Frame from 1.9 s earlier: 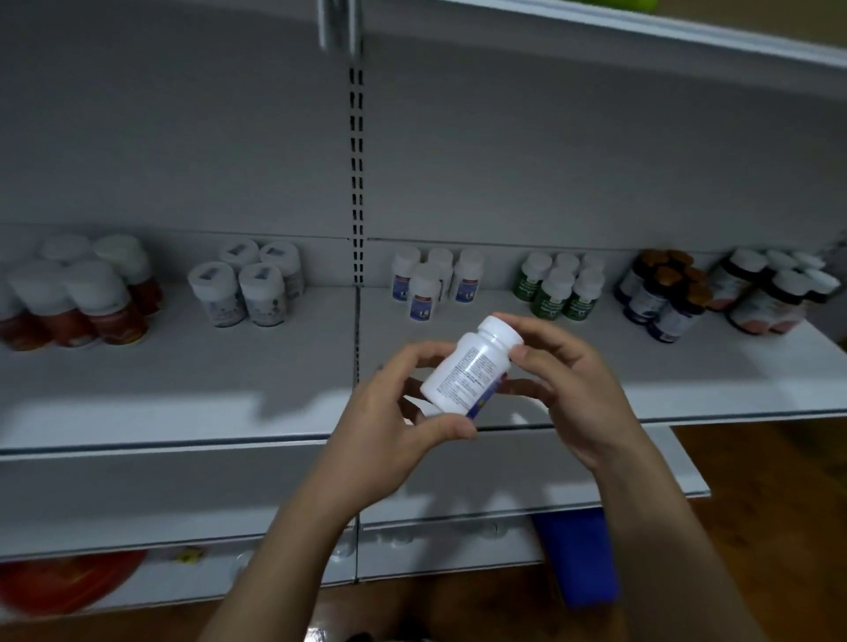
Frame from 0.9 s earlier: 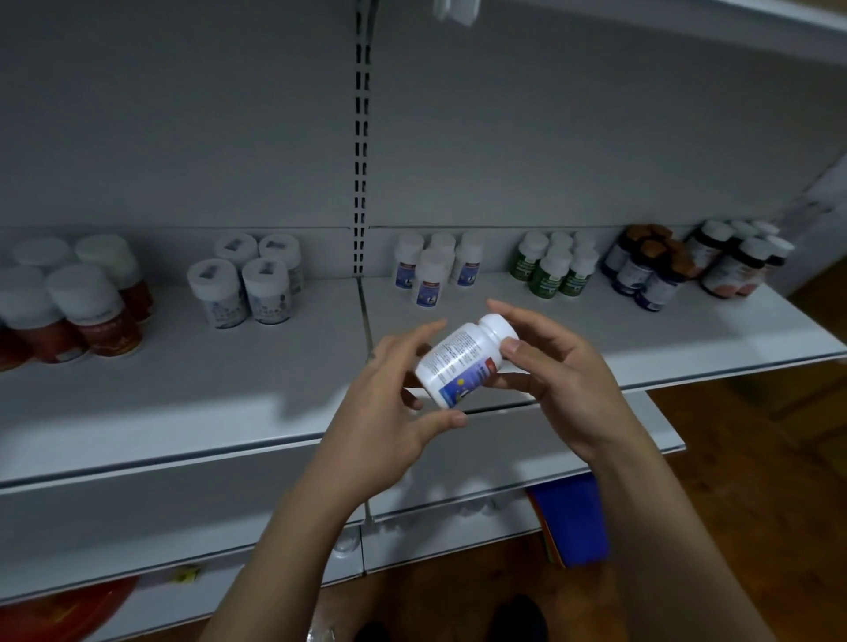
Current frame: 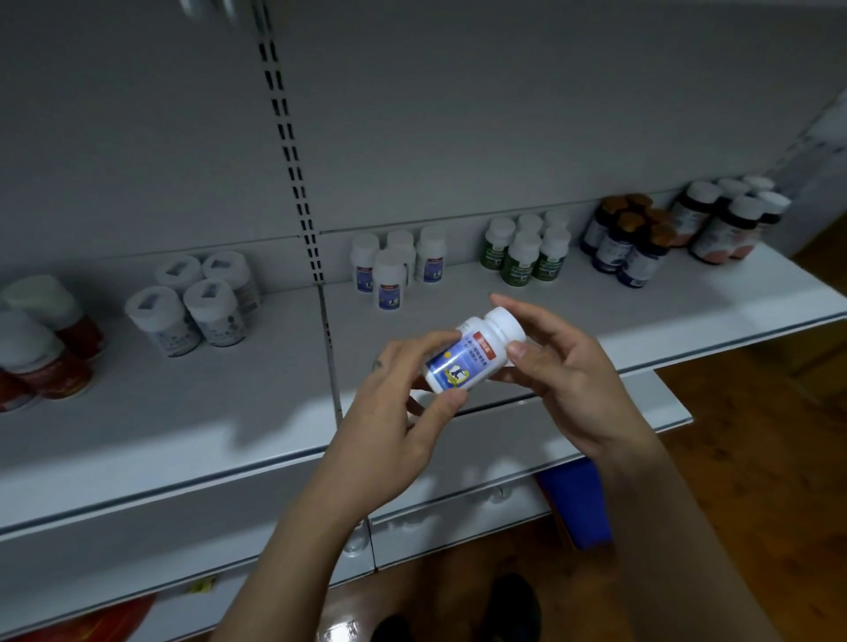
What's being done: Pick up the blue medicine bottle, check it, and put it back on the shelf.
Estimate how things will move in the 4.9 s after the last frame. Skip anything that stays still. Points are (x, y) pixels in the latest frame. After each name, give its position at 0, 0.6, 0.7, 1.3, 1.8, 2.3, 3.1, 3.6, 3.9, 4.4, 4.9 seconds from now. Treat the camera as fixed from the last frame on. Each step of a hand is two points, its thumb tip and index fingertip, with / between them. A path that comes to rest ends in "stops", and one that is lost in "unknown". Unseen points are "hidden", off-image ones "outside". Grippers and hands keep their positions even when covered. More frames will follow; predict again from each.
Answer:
white medicine bottle with blue label: (472, 353) (485, 358) (476, 350) (400, 358) (388, 378) (403, 363) (405, 335) (389, 364) (406, 353) (383, 345) (366, 362)
left hand: (465, 390)/(466, 336) (499, 410)/(478, 335) (489, 396)/(467, 333) (390, 388)/(362, 316) (395, 418)/(368, 357) (400, 390)/(387, 366) (412, 373)/(395, 330) (412, 401)/(383, 351) (414, 403)/(387, 340) (357, 373)/(366, 323) (386, 420)/(341, 335)
right hand: (505, 345)/(492, 301) (508, 322)/(494, 311) (506, 313)/(487, 313) (431, 342)/(422, 301) (425, 326)/(407, 339) (442, 344)/(430, 307) (433, 304)/(422, 288) (383, 397)/(391, 333) (427, 316)/(417, 310) (416, 328)/(402, 298) (389, 314)/(390, 317)

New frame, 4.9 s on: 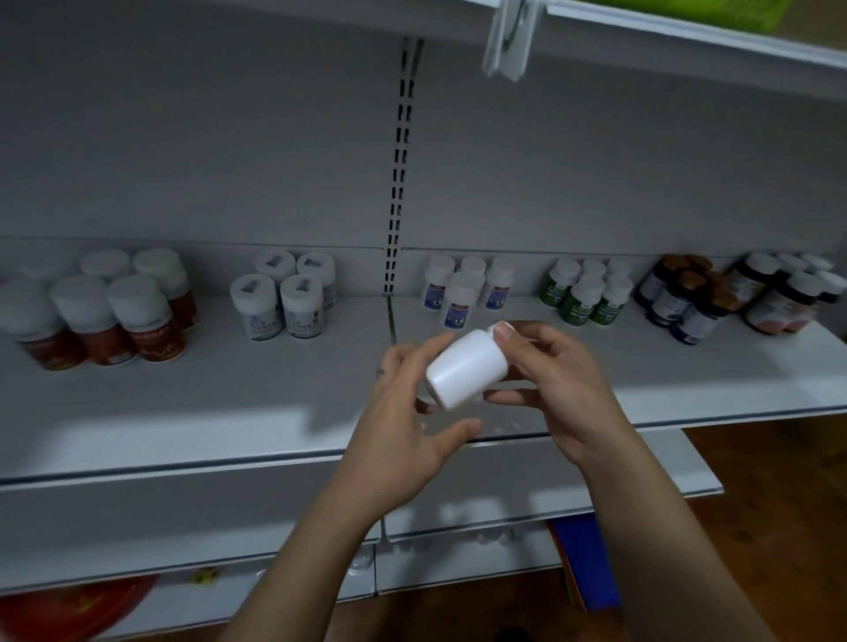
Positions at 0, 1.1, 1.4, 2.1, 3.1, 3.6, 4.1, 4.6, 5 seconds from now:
white medicine bottle with blue label: (470, 367) (485, 374) (511, 367) (506, 302) (500, 300) stops
white medicine bottle with blue label: (459, 300) (459, 300) (459, 300) (459, 300) (459, 309) (519, 353) (617, 358) (616, 366) (609, 361)
left hand: (481, 423)/(461, 338) (498, 414)/(477, 380) (534, 396)/(507, 354) (482, 388)/(449, 350) (472, 368)/(442, 342) (543, 387)/(505, 334) (663, 408)/(640, 359) (692, 395)/(642, 364) (683, 383)/(623, 361)
right hand: (497, 327)/(489, 331) (491, 369)/(500, 319) (516, 372)/(523, 312) (509, 297)/(517, 277) (464, 302)/(467, 277) (547, 328)/(545, 306) (664, 336)/(656, 308) (652, 332)/(626, 306) (649, 334)/(627, 309)

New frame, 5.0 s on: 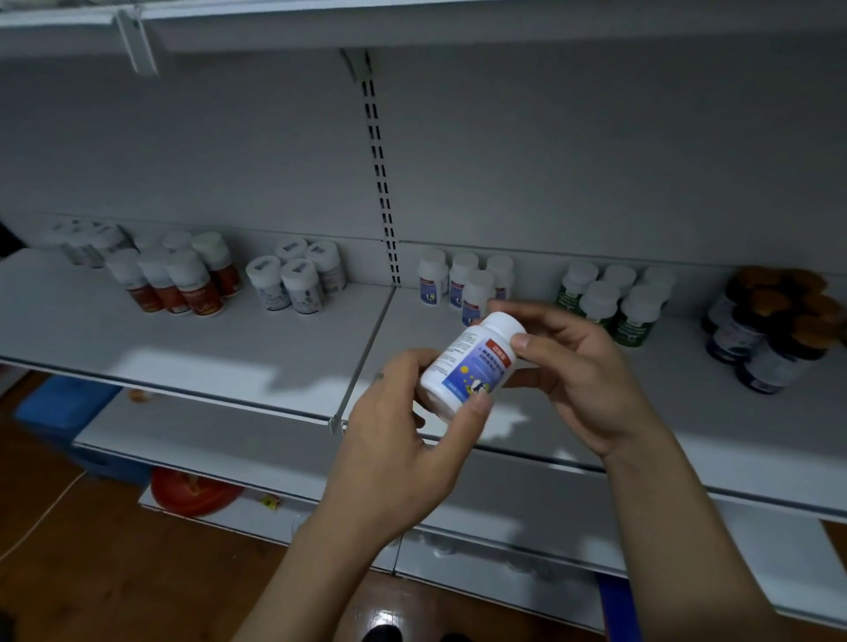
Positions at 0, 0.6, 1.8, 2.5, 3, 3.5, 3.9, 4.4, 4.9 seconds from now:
white medicine bottle with blue label: (472, 367) (500, 372) (512, 375) (517, 376) (504, 384) (501, 363) (490, 369) (460, 335) (443, 338)
left hand: (486, 398)/(457, 365) (522, 431)/(484, 365) (517, 423)/(505, 355) (544, 437)/(500, 344) (520, 415)/(495, 359) (522, 396)/(492, 349) (511, 413)/(488, 351) (468, 366)/(447, 325) (441, 367)/(432, 316)
right hand: (512, 343)/(490, 310) (529, 338)/(518, 316) (545, 339)/(519, 332) (547, 345)/(525, 324) (504, 425)/(508, 359) (515, 349)/(508, 323) (505, 353)/(507, 337) (479, 335)/(487, 286) (446, 320)/(463, 303)

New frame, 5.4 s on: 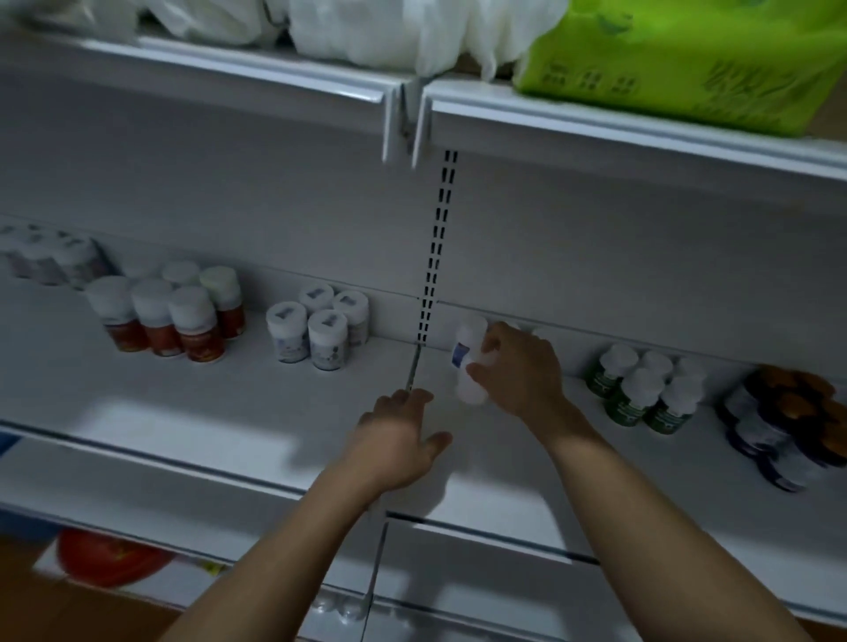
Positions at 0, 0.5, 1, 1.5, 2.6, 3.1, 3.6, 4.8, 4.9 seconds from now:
white medicine bottle with blue label: (544, 356) (547, 360) (549, 363) (605, 429) (522, 447) (503, 458) (512, 463) (518, 434) (517, 434)
left hand: (449, 428)/(429, 384) (472, 418)/(458, 381) (509, 421)/(490, 378) (576, 469)/(546, 387) (539, 505)/(513, 417) (528, 509)/(506, 427) (522, 509)/(498, 427) (522, 461)/(506, 407) (509, 438)/(501, 410)
right hand: (473, 361)/(485, 347) (543, 342)/(535, 336) (545, 362)/(548, 333) (611, 414)/(613, 387) (568, 417)/(550, 386) (559, 430)/(537, 399) (558, 429)/(544, 410) (563, 404)/(539, 386) (557, 404)/(543, 374)

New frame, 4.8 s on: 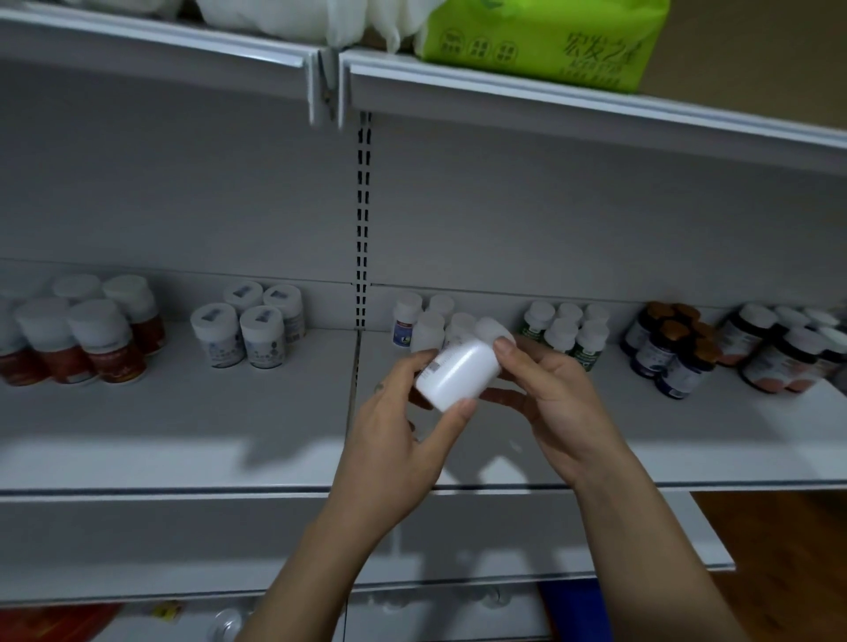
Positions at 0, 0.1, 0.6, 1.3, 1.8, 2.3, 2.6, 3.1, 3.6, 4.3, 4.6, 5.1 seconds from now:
white medicine bottle with blue label: (463, 367) (462, 368) (463, 381) (506, 365) (484, 319) (472, 317) stops
white medicine bottle with blue label: (442, 308) (442, 308) (442, 308) (442, 308) (442, 308) (442, 308) (439, 306) (441, 298) (483, 344) (500, 433) (466, 451) (401, 417)
left hand: (470, 397)/(450, 356) (456, 380)/(445, 362) (496, 433)/(452, 347) (456, 415)/(428, 354) (432, 371)/(413, 351) (417, 357)/(399, 341) (420, 348)/(404, 326) (423, 352)/(405, 329) (482, 392)/(448, 323) (520, 486)/(487, 409) (505, 516)/(458, 422) (411, 451)/(383, 410)
right hand: (497, 345)/(475, 336) (492, 347)/(477, 325) (482, 351)/(482, 330) (502, 349)/(507, 337) (478, 316)/(486, 305) (478, 295)/(479, 299) (441, 306)/(442, 294) (445, 306)/(442, 277) (509, 342)/(508, 312) (538, 419)/(526, 378) (490, 416)/(478, 400) (438, 400)/(423, 365)

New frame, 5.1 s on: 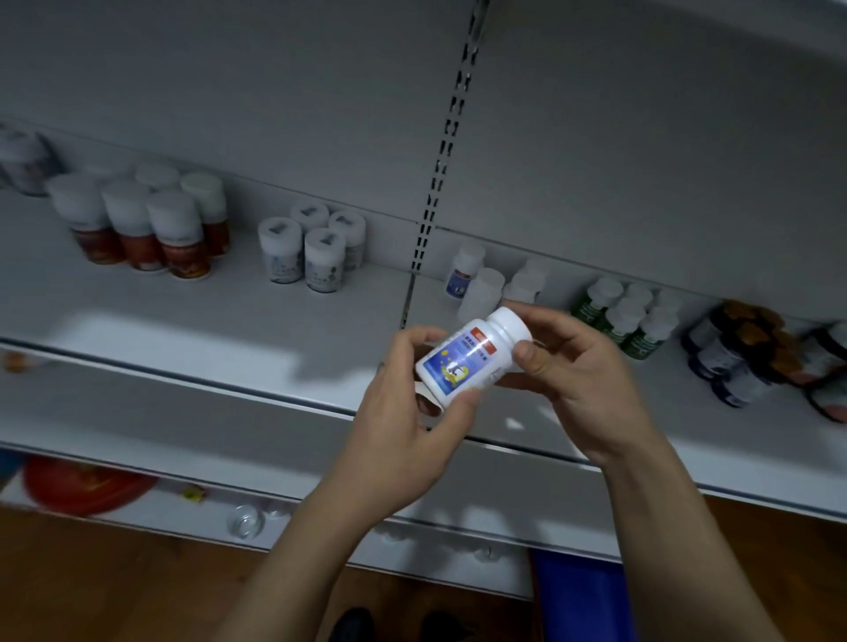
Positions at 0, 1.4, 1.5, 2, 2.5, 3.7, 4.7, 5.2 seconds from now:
white medicine bottle with blue label: (471, 357) (512, 354) (505, 357) (492, 340) (528, 276) hidden hidden (523, 258)
white medicine bottle with blue label: (463, 271) (463, 271) (463, 271) (463, 271) (463, 271) (460, 273) (484, 310) (506, 324)
left hand: (476, 392)/(453, 347) (473, 331)/(486, 364) (518, 379)/(487, 353) (506, 378)/(478, 333) (471, 352)/(446, 292) (441, 321)/(425, 278) (482, 344)/(461, 289) (507, 370)/(489, 321)
right hand: (515, 347)/(502, 310) (523, 335)/(529, 313) (522, 330)/(526, 320) (479, 341)/(497, 302) (531, 261)/(548, 242) (462, 241)/(480, 240) (519, 287)/(523, 264) (549, 307)/(551, 280)

